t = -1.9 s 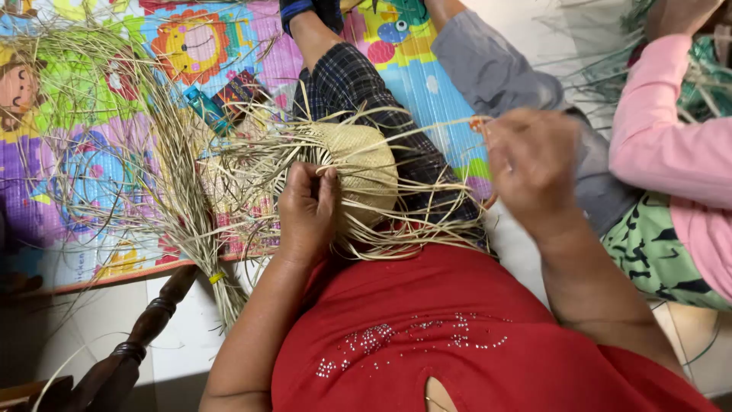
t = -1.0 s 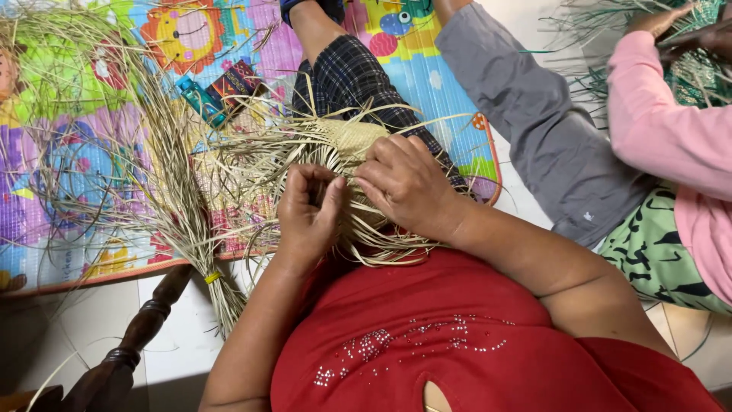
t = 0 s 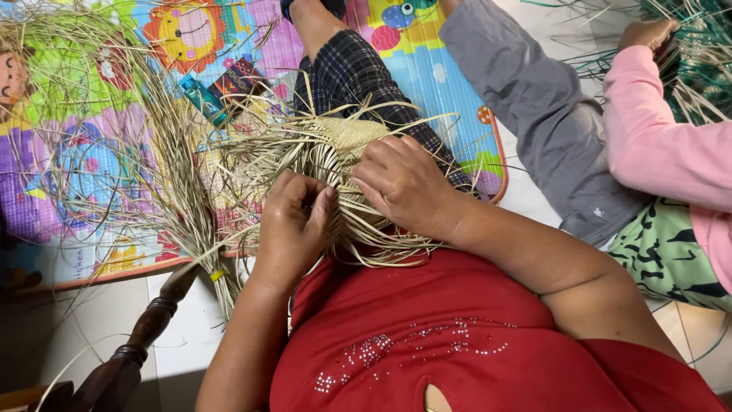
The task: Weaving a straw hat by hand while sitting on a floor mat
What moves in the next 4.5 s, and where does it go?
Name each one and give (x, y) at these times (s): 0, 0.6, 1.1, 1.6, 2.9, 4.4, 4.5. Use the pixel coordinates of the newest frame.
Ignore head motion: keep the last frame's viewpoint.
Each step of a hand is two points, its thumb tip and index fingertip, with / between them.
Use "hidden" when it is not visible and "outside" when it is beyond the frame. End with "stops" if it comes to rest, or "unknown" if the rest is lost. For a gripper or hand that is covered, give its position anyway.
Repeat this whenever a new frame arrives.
left hand: (331, 191)/(325, 199) (322, 190)/(323, 187) (324, 189)/(322, 192) (325, 185)/(324, 187) (326, 189)/(324, 195) (339, 181)/(330, 175) (339, 181)/(332, 174)

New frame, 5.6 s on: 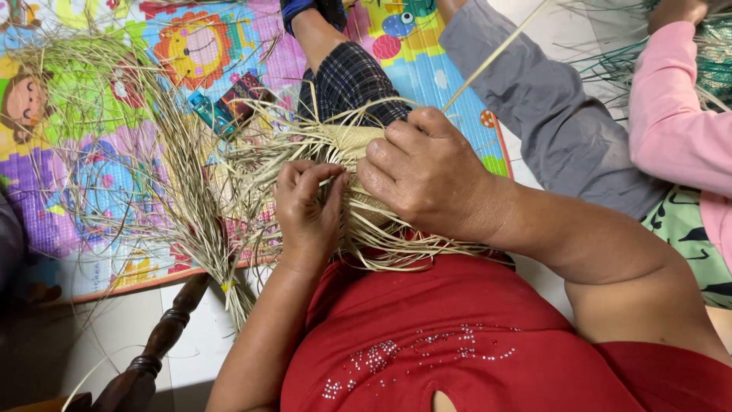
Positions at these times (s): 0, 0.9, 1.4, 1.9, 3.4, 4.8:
right hand: (369, 169)/(366, 161) (361, 172)/(361, 161) (375, 142)/(347, 125) (348, 167)/(349, 158) (411, 170)/(401, 166) (337, 163)/(350, 163)

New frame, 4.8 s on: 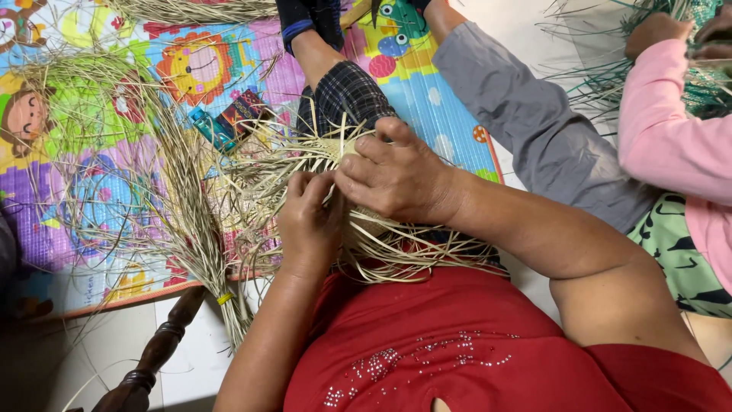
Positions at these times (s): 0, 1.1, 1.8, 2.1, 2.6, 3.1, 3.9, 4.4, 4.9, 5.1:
left hand: (342, 183)/(339, 176) (329, 186)/(328, 188) (321, 188)/(326, 189) (322, 186)/(324, 186) (323, 184)/(322, 183) (326, 174)/(331, 173) (333, 181)/(337, 176) (332, 181)/(334, 180) (313, 172)/(309, 174) (303, 168)/(295, 168)
right hand: (330, 176)/(343, 176) (341, 177)/(352, 174) (342, 166)/(349, 166) (339, 166)/(345, 161) (336, 174)/(336, 168) (363, 175)/(361, 190) (362, 184)/(335, 189) (340, 176)/(348, 167) (360, 145)/(363, 146) (362, 144)/(357, 149)

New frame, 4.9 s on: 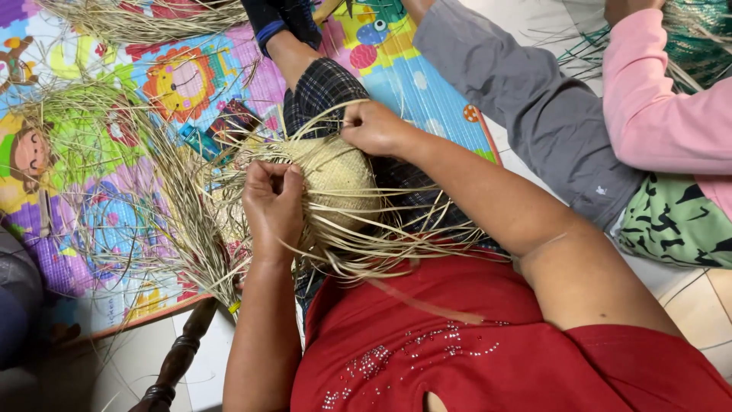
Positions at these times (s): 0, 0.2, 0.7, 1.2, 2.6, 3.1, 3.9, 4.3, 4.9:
left hand: (294, 170)/(290, 173) (284, 167)/(276, 168) (277, 169)/(274, 173) (302, 210)/(301, 216) (314, 235)/(310, 238) (322, 237)/(320, 233) (327, 238)/(333, 229) (330, 241)/(337, 230) (332, 228)/(328, 223)
right hand: (344, 136)/(347, 137) (345, 135)/(342, 140) (345, 133)/(333, 143) (366, 152)/(342, 145) (322, 227)/(325, 216) (335, 224)/(342, 224) (341, 247)/(326, 241) (343, 247)/(329, 241) (344, 238)/(330, 238)

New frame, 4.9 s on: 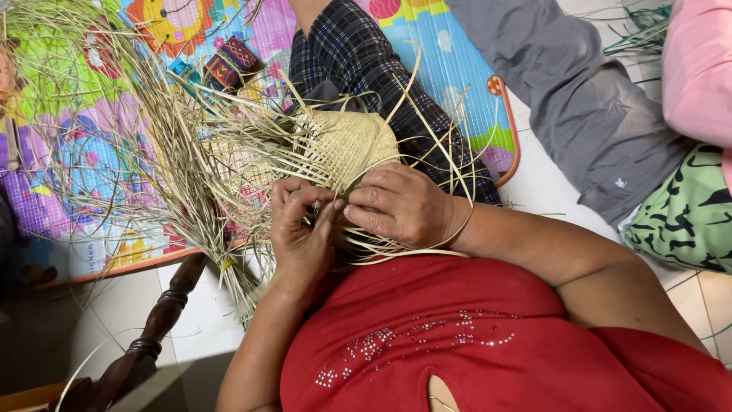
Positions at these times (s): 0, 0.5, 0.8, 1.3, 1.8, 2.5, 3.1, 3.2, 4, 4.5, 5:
left hand: (340, 199)/(336, 193) (334, 206)/(336, 197) (330, 203)/(332, 196) (326, 198)/(326, 197) (326, 197)/(324, 198) (335, 188)/(331, 186) (333, 192)/(335, 183) (336, 191)/(337, 184) (327, 190)/(315, 179) (327, 188)/(326, 181) (325, 182)/(327, 180)
right hand: (357, 214)/(340, 212) (354, 216)/(335, 210) (339, 195)/(339, 187) (339, 178)/(353, 181) (335, 170)/(341, 178) (358, 214)/(353, 219) (364, 192)/(350, 189) (348, 180)/(343, 175) (338, 170)/(327, 169) (336, 176)/(325, 170) (332, 190)/(336, 183)

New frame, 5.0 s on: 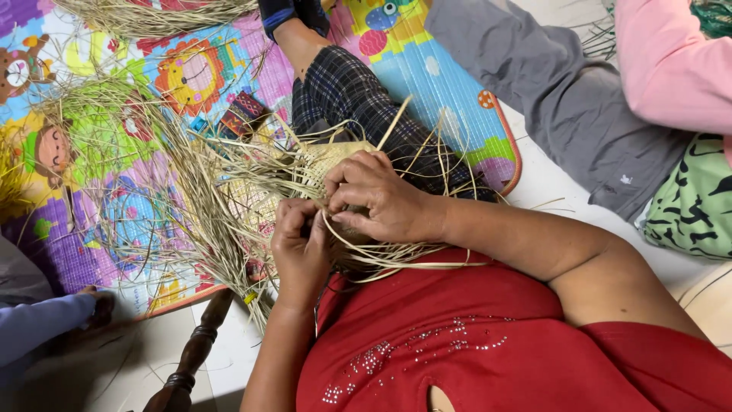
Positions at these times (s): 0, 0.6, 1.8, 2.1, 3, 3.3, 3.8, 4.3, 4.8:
left hand: (325, 211)/(327, 209) (335, 214)/(332, 211) (317, 207)/(317, 211) (319, 207)/(310, 209) (319, 206)/(320, 209) (322, 200)/(320, 203) (317, 205)/(316, 212) (317, 200)/(308, 202) (320, 204)/(312, 199)
right hand: (329, 218)/(332, 211) (333, 206)/(328, 203) (346, 198)/(340, 196) (315, 193)/(317, 187) (320, 211)/(320, 210) (325, 205)/(321, 207) (322, 193)/(324, 186) (372, 137)/(352, 136) (320, 193)/(306, 184)

